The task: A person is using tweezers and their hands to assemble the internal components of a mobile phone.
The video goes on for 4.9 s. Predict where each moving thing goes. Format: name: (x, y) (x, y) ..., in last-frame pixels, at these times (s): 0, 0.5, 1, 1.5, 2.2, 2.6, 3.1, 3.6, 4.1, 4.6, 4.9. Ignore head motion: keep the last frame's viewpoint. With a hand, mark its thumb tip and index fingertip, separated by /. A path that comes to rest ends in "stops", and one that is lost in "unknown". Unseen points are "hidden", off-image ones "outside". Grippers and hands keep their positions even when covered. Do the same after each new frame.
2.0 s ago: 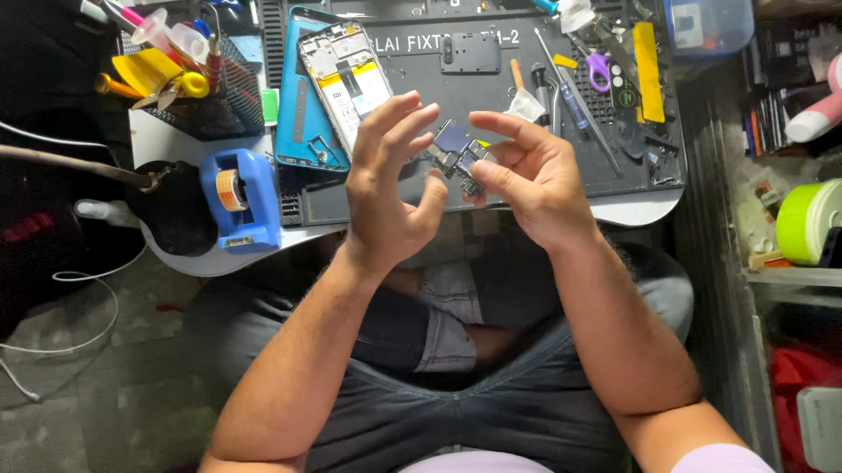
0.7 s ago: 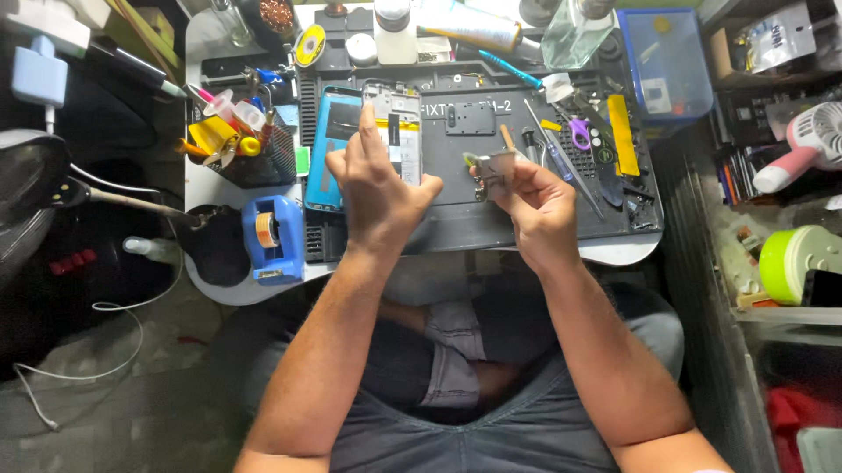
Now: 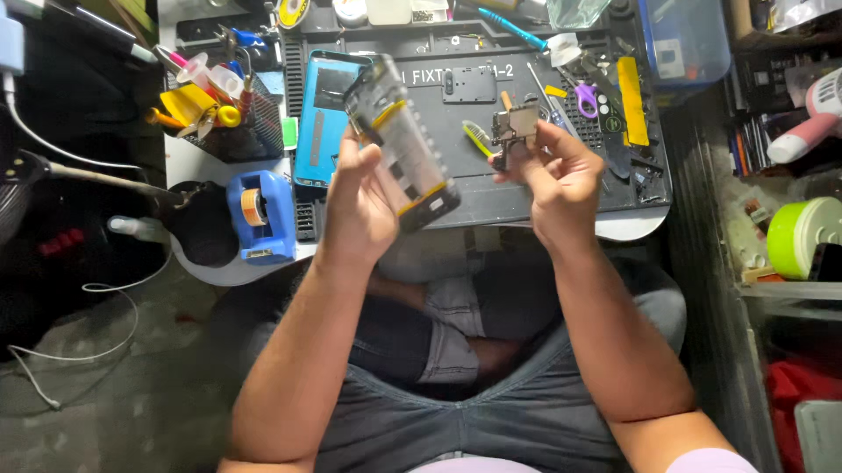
open phone chassis with battery: (403, 142) (381, 138) (403, 153) (411, 159) (397, 150) (392, 146) (401, 152) (408, 154) stops
phone motherboard: (514, 133) (475, 158) (467, 154) (462, 158) (461, 143) stops
curved metal tweezers: (539, 134) (539, 134) (539, 134) (539, 134) (539, 134) (539, 134) (539, 134) (539, 134) (544, 124) (556, 108) (574, 83)
left hand: (375, 150)/(370, 107) (356, 155)/(346, 85) (386, 164)/(383, 104) (379, 160)/(387, 97) (391, 183)/(375, 106) (434, 192)/(367, 106) (440, 196)/(368, 104) (446, 204)/(362, 102) (449, 215)/(356, 103) (439, 204)/(353, 98) (440, 209)/(356, 97)
right hand: (513, 148)/(521, 123) (484, 184)/(487, 141) (486, 172)/(489, 152) (464, 137)/(460, 113) (410, 207)/(422, 157) (453, 220)/(428, 184) (583, 123)/(580, 115) (549, 159)/(556, 136) (557, 154)/(560, 132) (575, 134)/(577, 110) (593, 118)/(591, 80)

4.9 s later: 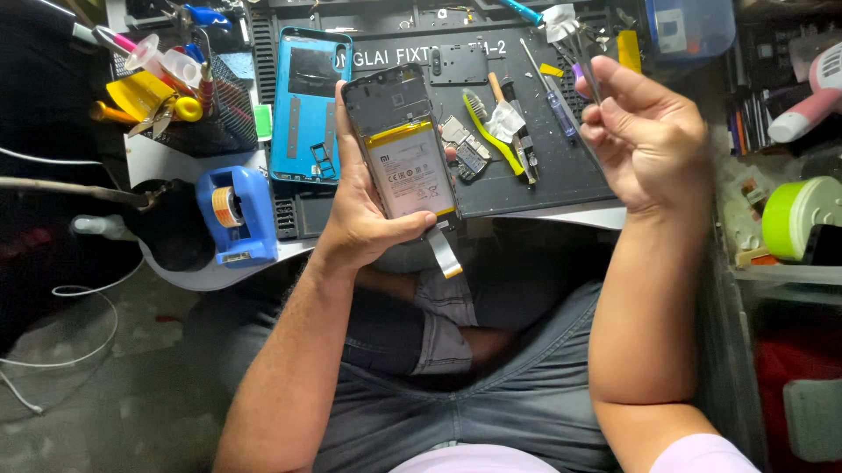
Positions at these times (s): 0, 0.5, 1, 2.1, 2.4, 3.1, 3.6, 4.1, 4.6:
open phone chassis with battery: (404, 154) (406, 156) (410, 163) (444, 201) (449, 211) (455, 216) (457, 221) (456, 222) (442, 202)
curved metal tweezers: (588, 76) (545, 101) (502, 140) (484, 158) (493, 155) (487, 160) (484, 162) (478, 163) (512, 151)
left hand: (435, 212)/(339, 87) (437, 216)/(344, 88) (431, 196)/(370, 97) (444, 205)/(441, 137) (454, 214)/(448, 151) (455, 215)/(454, 175) (459, 221)/(457, 179) (451, 214)/(455, 179) (431, 191)/(442, 162)
right hand: (598, 105)/(596, 62) (548, 110)/(538, 98) (511, 129)/(516, 126) (472, 160)/(486, 156) (482, 157)/(489, 154) (503, 155)/(495, 159) (496, 144)/(496, 148) (493, 151)/(491, 158) (568, 119)/(546, 125)

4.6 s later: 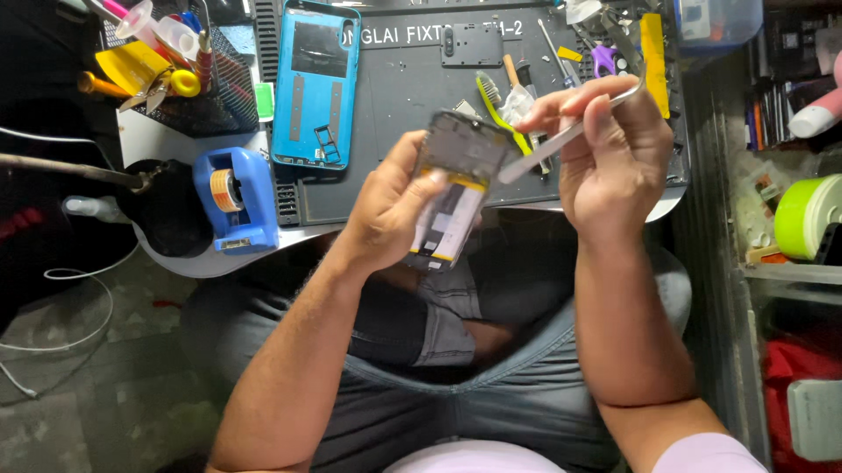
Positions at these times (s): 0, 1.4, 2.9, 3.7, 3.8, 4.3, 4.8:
open phone chassis with battery: (454, 192) (447, 181) (453, 204) (453, 210) (453, 210) (450, 209) (405, 157)
curved metal tweezers: (568, 134) (512, 147) (520, 146) hidden hidden hidden (548, 113)
left hand: (443, 179)/(455, 149) (472, 245)/(403, 90) (441, 213)/(456, 127) (432, 189)/(457, 173) (432, 187)/(458, 173) (428, 187)/(451, 173) (383, 145)/(379, 103)
right hand: (598, 104)/(572, 111) (460, 152)/(501, 141) (455, 176)/(497, 90) (446, 190)/(490, 101) (449, 191)/(491, 101) (444, 186)/(491, 95) (546, 95)/(526, 90)

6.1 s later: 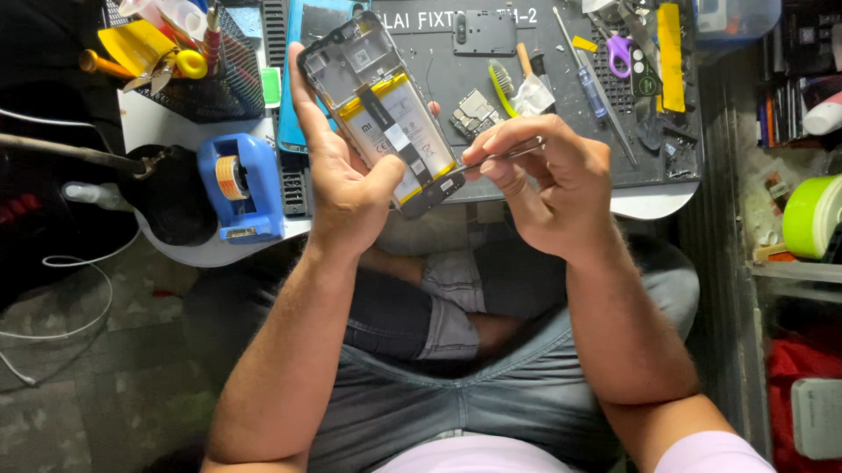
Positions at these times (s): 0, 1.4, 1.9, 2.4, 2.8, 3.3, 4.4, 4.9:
open phone chassis with battery: (382, 116) (362, 107) (367, 109) (375, 112) (376, 112) (382, 116) (409, 149) (408, 151)
curved metal tweezers: (500, 156) (500, 152) (508, 145) (486, 175) (482, 188) (556, 145) (511, 163) (516, 169)
left hand: (397, 157)/(293, 50) (390, 143)/(316, 66) (399, 156)/(329, 71) (403, 158)/(337, 76) (404, 161)/(335, 74) (407, 165)/(351, 81) (456, 172)/(363, 70) (458, 164)/(355, 74)
right hand: (488, 163)/(492, 151) (476, 156)/(480, 149) (487, 147)/(485, 140) (462, 181)/(465, 172) (454, 188)/(456, 186) (529, 148)/(517, 137) (459, 183)/(454, 158) (470, 198)/(450, 181)

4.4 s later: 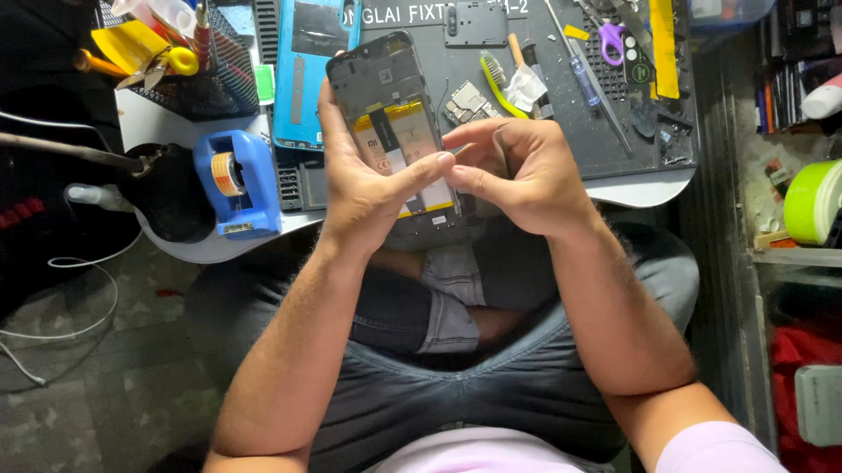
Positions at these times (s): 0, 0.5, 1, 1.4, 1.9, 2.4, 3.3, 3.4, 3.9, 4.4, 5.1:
open phone chassis with battery: (399, 138) (398, 141) (403, 144) (411, 148) (399, 143) (406, 146) (425, 154) (425, 154) (436, 161) (434, 161) (418, 148)
curved metal tweezers: (501, 150) (506, 157) (508, 159) (514, 151) (503, 160) (506, 157) (519, 141) (520, 141) (534, 131) (532, 131) (587, 60)
left hand: (445, 160)/(352, 61) (447, 152)/(344, 66) (444, 153)/(349, 61) (450, 155)/(362, 64) (434, 148)/(336, 75) (431, 155)/(347, 69) (439, 178)/(380, 68) (440, 180)/(382, 70) (445, 186)/(405, 72) (443, 186)/(403, 70) (415, 155)/(387, 67)
right hand: (449, 171)/(445, 147) (462, 187)/(441, 170) (459, 181)/(455, 170) (463, 175)/(459, 156) (457, 190)/(452, 177) (462, 188)/(457, 175) (465, 178)/(461, 160) (468, 175)/(461, 159) (479, 161)/(471, 142) (477, 158)/(470, 141) (579, 83)/(586, 69)

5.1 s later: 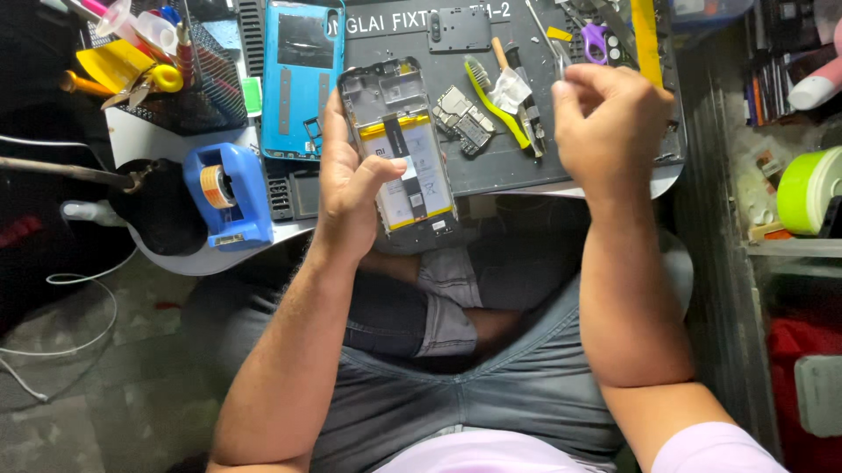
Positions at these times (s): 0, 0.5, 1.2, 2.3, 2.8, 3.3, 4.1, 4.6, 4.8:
open phone chassis with battery: (400, 152) (394, 149) (392, 151) (431, 172) (440, 180) stops
phone motherboard: (463, 120) (460, 118) (456, 111) (472, 121) (479, 110) (467, 117) (453, 129) stops
left hand: (396, 160)/(366, 74) (391, 155)/(361, 75) (389, 155)/(362, 78) (441, 173)/(406, 81) (451, 191)/(419, 91) (458, 200)/(430, 98) stops
right hand: (559, 82)/(565, 69) (480, 121)/(483, 115) (461, 124)/(484, 124) (497, 117)/(504, 104) (501, 110)/(511, 73) (494, 108)/(502, 94) (478, 126)/(490, 110) stops

